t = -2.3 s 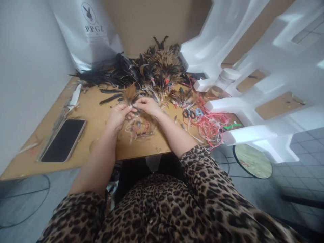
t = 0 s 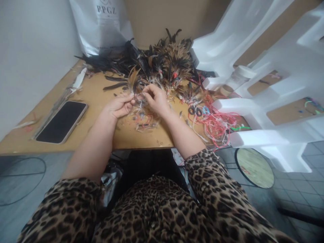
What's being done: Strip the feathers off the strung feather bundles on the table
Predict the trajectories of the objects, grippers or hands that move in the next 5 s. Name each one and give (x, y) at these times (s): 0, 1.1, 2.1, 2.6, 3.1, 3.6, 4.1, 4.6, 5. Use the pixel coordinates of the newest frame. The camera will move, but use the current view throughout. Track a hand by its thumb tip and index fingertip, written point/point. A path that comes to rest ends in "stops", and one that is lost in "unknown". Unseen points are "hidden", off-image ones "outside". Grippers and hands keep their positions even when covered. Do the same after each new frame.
small brown feather bunch: (133, 82) (137, 86) (143, 79) (139, 90) (150, 86) (136, 77) (131, 75) (141, 78) (140, 79)
left hand: (135, 96)/(134, 95) (137, 98)/(136, 100) (139, 94)/(139, 96) (141, 102)/(143, 103) (142, 97)/(141, 98) (134, 89)/(133, 90) (131, 89)/(130, 89) (137, 91)/(137, 92) (138, 93)/(137, 93)
right hand: (145, 93)/(143, 95) (148, 92)/(146, 93) (144, 93)/(144, 95) (142, 100)/(143, 102) (143, 94)/(145, 93) (143, 95)/(144, 94) (154, 84)/(153, 82) (142, 88)/(143, 89) (142, 91)/(142, 95)

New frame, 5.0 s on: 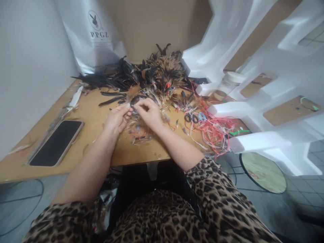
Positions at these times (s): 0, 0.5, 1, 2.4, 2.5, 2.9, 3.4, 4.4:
small brown feather bunch: (133, 95) (151, 116) (136, 98) (136, 114) (136, 114) (134, 110) (135, 110) (140, 108)
left hand: (132, 107)/(131, 107) (141, 117)/(141, 118) (132, 109)/(131, 108) (138, 117)/(137, 118) (136, 116)/(136, 116) (131, 107)/(132, 108) (129, 104)/(130, 107) (142, 115)/(142, 116)
right hand: (135, 106)/(136, 109) (141, 108)/(143, 109) (136, 109)/(135, 112) (141, 108)/(141, 112) (141, 109)/(141, 112) (137, 109)/(140, 110) (136, 106)/(139, 109) (142, 101)/(144, 104)

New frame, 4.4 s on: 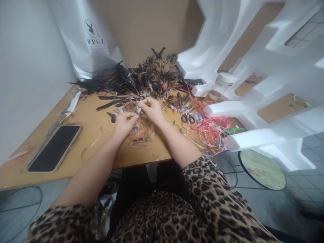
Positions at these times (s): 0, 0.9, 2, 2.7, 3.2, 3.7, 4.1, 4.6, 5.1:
left hand: (139, 117)/(138, 118) (133, 112)/(134, 113) (141, 119)/(140, 116) (137, 116)/(136, 114) (137, 116)/(136, 116) (134, 114)/(133, 115) (135, 115)/(134, 116) (134, 117)/(133, 116) (137, 120)/(136, 118)
right hand: (139, 104)/(140, 106) (136, 109)/(137, 111) (136, 108)/(138, 112) (134, 110)/(135, 111) (134, 109)/(134, 111) (134, 112)/(136, 113) (136, 110)/(137, 114) (135, 115)/(136, 118) (138, 116)/(134, 117)

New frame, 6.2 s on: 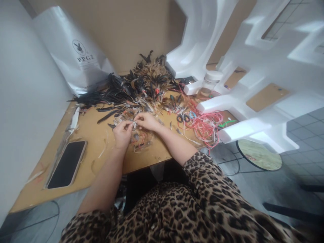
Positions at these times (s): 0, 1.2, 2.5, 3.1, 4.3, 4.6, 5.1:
small brown feather bunch: (133, 122) (131, 117) (131, 114) (128, 115) (159, 98) (178, 101) (174, 101)
left hand: (133, 125)/(134, 123) (133, 122)/(134, 124) (134, 124)/(132, 125) (134, 125)/(131, 124) (131, 121)/(130, 118) (130, 121)/(130, 119) (128, 120)/(127, 119)
right hand: (136, 122)/(135, 123) (136, 120)/(135, 118) (132, 121)/(136, 121) (131, 121)/(135, 121) (159, 103)/(161, 106) (180, 102)/(180, 105) (177, 103)/(175, 101)

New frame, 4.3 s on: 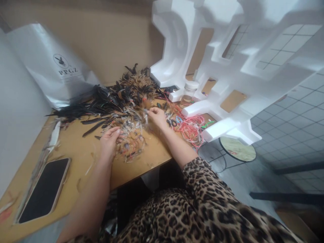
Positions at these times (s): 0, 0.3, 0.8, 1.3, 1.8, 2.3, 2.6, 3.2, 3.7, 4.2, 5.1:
small brown feather bunch: (146, 107) (164, 108) (160, 108) stops
left hand: (120, 131)/(119, 128) (119, 131)/(119, 128) (117, 130)/(116, 129) (102, 129)/(103, 130) (93, 130)/(95, 131) (106, 129)/(107, 131) (114, 130)/(115, 130) (117, 132)/(119, 132) (119, 132)/(118, 131) (119, 133)/(120, 132) (120, 133)/(120, 134)
right hand: (147, 111)/(149, 114) (166, 109)/(166, 111) (164, 110)/(162, 108) (135, 122)/(134, 123) (121, 132)/(122, 133) (122, 128)/(121, 130) (119, 128)/(119, 129) (117, 129)/(117, 130) stops

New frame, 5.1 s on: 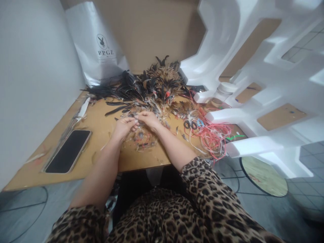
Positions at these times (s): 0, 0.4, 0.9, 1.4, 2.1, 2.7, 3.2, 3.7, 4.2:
small grey feather tuft: (134, 115) (121, 110) (112, 109) (118, 109) (120, 110) (116, 109) (124, 110) (130, 112) (131, 114)
string with feather scraps: hidden (140, 121) (139, 122) (140, 117) (136, 115) (145, 121) hidden hidden hidden
left hand: (138, 121)/(137, 121) (125, 113)/(124, 114) (116, 111)/(116, 113) (123, 112)/(122, 113) (124, 113)/(124, 113) (121, 112)/(120, 113) (128, 115)/(128, 116) (133, 117)/(132, 117) (134, 118)/(133, 118)
right hand: (135, 117)/(137, 118) (141, 121)/(141, 123) (144, 123)/(143, 125) (142, 115)/(142, 116) (139, 115)/(140, 116) (147, 119)/(148, 121) (143, 120)/(144, 120) (142, 118)/(142, 116) (141, 113)/(143, 116)

